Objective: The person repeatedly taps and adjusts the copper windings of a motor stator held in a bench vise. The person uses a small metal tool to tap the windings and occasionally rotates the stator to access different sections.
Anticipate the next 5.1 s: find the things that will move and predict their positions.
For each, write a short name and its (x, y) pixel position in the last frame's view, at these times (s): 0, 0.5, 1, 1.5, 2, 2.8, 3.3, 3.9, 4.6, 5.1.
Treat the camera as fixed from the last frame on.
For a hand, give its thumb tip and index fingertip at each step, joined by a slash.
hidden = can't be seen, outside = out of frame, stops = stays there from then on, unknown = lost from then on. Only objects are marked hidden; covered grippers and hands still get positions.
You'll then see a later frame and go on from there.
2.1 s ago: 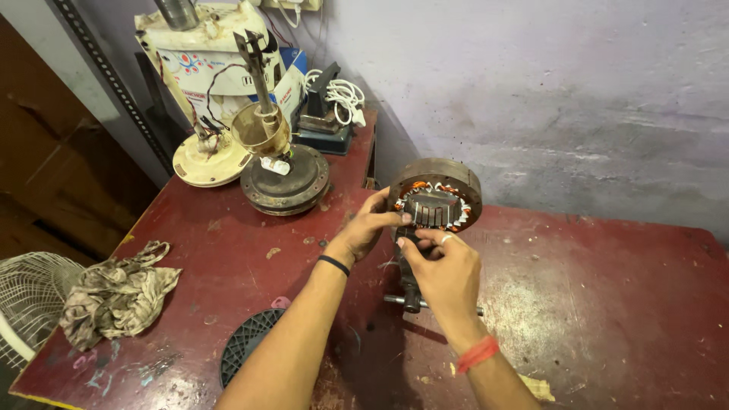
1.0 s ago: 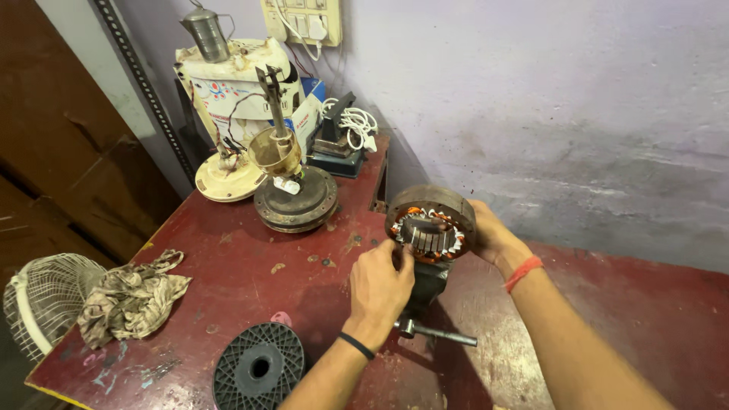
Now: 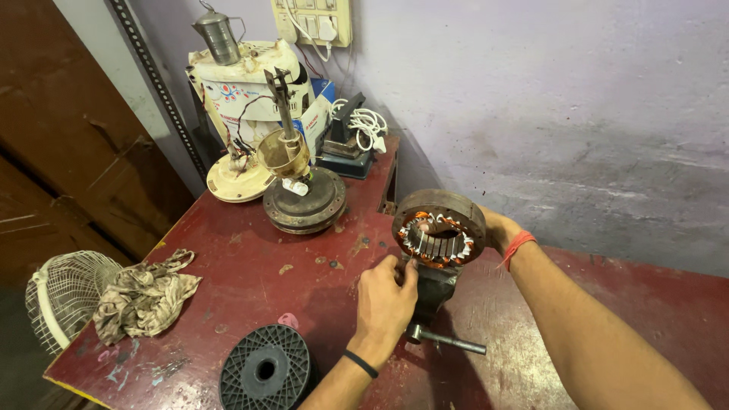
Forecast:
left hand: (413, 259)/(402, 277) (419, 276)/(420, 259) (417, 277)/(416, 265) (416, 281)/(417, 267) (417, 277)/(413, 262) (419, 238)/(411, 214) (418, 233)/(409, 213) (420, 245)/(414, 216) (414, 261)/(413, 215) (412, 262)/(411, 213)
right hand: (453, 210)/(442, 209) (474, 207)/(456, 206) (451, 215)/(439, 213) (442, 221)/(432, 217) (446, 219)/(435, 215) (446, 218)/(435, 216) (453, 208)/(441, 207) (491, 224)/(468, 206) (422, 255)/(435, 230) (421, 257)/(430, 232)

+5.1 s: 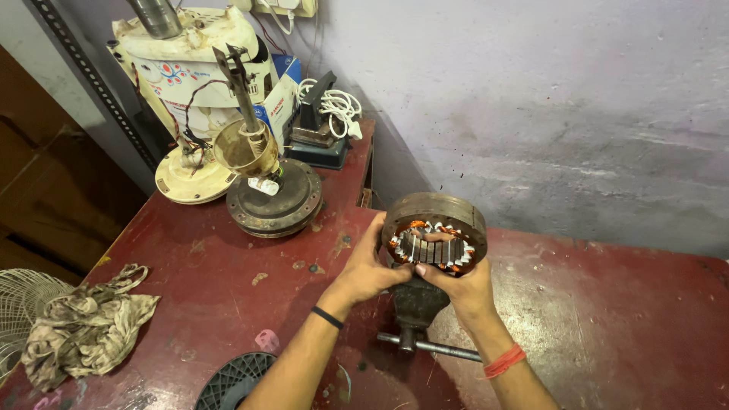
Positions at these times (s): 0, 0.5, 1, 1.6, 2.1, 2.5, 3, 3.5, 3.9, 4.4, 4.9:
left hand: (409, 273)/(404, 218) (408, 271)/(405, 215) (407, 269)/(405, 219) (405, 269)/(403, 211) (409, 262)/(403, 214) (407, 263)/(405, 219) (402, 259)/(401, 214) (400, 256)/(396, 216) (405, 263)/(396, 220) (410, 262)/(391, 218) (410, 246)/(394, 209)
right hand: (419, 269)/(427, 240) (423, 267)/(436, 238) (419, 269)/(429, 239) (417, 264)/(428, 236) (420, 266)/(434, 231) (420, 266)/(432, 235) (421, 268)/(429, 239) (420, 268)/(429, 240) (417, 274)/(426, 240) (470, 199)/(453, 196) (428, 212)/(406, 206)

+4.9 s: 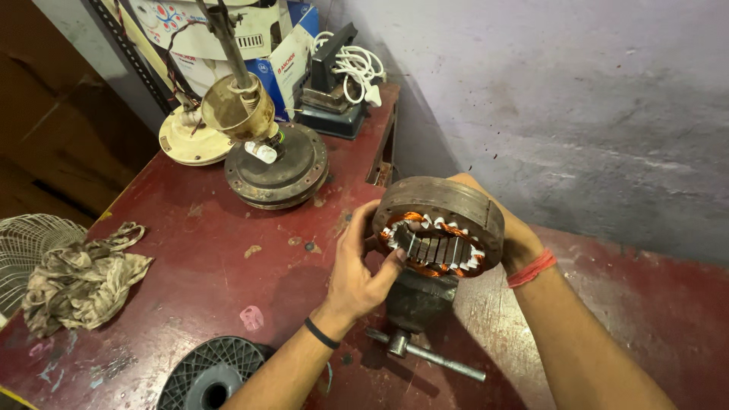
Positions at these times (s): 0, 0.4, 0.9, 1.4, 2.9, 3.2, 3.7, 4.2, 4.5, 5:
black plastic wire spool: (212, 380) (212, 380) (212, 380) (212, 380) (212, 380) (212, 380) (212, 380) (267, 399) outside (168, 409)
left hand: (403, 250)/(390, 202) (402, 254)/(392, 204) (395, 253)/(393, 206) (398, 253)/(395, 207) (386, 309)/(360, 267) (381, 367)/(354, 304) outside/(282, 319) outside/(256, 374) outside outside/(150, 363)
right hand: (432, 210)/(408, 199) (438, 209)/(419, 209) (433, 211)/(418, 209) (435, 210)/(414, 203) (542, 245)/(536, 238) (491, 400)/(487, 386) outside outside outside outside

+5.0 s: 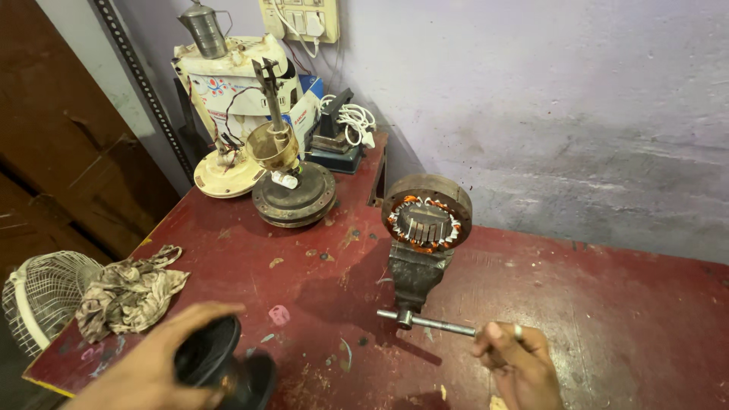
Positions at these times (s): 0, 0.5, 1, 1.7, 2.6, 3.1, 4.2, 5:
black plastic wire spool: (226, 367) (200, 355) (270, 308) (256, 353) (226, 355) stops
thin copper wire strand: hidden hidden (374, 283) hidden hidden hidden (390, 266) (401, 269)
left hand: (222, 383)/(231, 302) (185, 344)/(195, 289) (237, 287)/(247, 254) (271, 379)/(249, 308) (356, 247)/(335, 184) (400, 234)/(407, 193) (403, 241)/(407, 194) (405, 241)/(412, 197)
right hand: (499, 333)/(486, 353) (518, 327)/(506, 334) (334, 393)/(375, 287) (462, 318)/(466, 314) (372, 241)/(384, 269) (385, 243)/(386, 244) (461, 280)/(469, 277) (413, 238)/(426, 215)

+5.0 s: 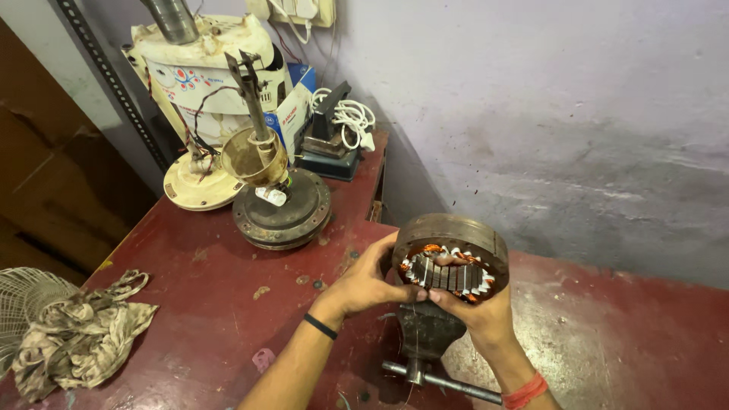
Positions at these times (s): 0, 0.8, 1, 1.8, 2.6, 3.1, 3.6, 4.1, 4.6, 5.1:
thin copper wire strand: (416, 336) (408, 334) (403, 333) (395, 352) (445, 327) (381, 350) (431, 311) (431, 334) hidden hidden
left hand: (421, 300)/(428, 240) (419, 293)/(426, 235) (415, 291)/(423, 236) (409, 288)/(411, 233) (417, 298)/(422, 243) (416, 295)/(412, 236) (415, 301)/(409, 233) (396, 313)/(360, 282) (441, 321)/(421, 348) (431, 297)/(423, 328)
right hand: (431, 295)/(446, 264) (429, 295)/(446, 261) (428, 294)/(443, 262) (484, 334)/(501, 318) (472, 363)/(475, 356) (503, 356)/(506, 348) (448, 308)/(450, 292) (441, 295)/(443, 284) (489, 330)/(492, 307) (499, 220)/(466, 233)

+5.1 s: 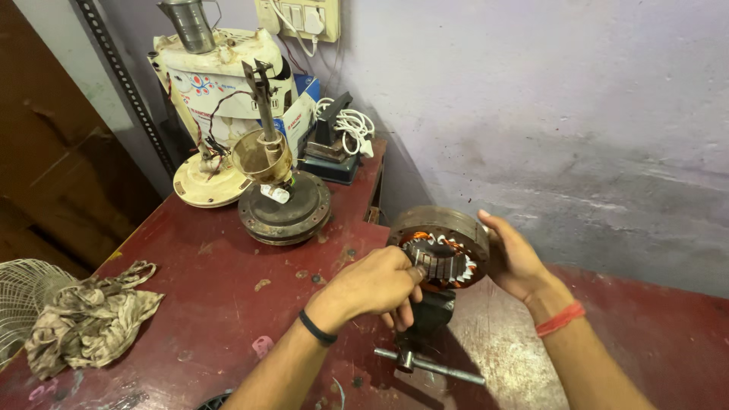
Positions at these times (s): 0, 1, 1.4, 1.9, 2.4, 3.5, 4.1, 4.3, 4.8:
left hand: (420, 272)/(412, 300) (411, 313)/(417, 285) (418, 315)/(422, 291) (417, 313)/(419, 291) (416, 315)/(421, 289) (414, 275)/(400, 289) (418, 275)/(404, 297) stops
right hand: (484, 210)/(456, 224) (472, 206)/(432, 236) (470, 206)/(430, 246) (460, 222)/(445, 232) (437, 251)/(429, 240) (438, 249)/(426, 237) (438, 246)/(428, 239) (440, 243)/(428, 234) (440, 236)/(430, 225)

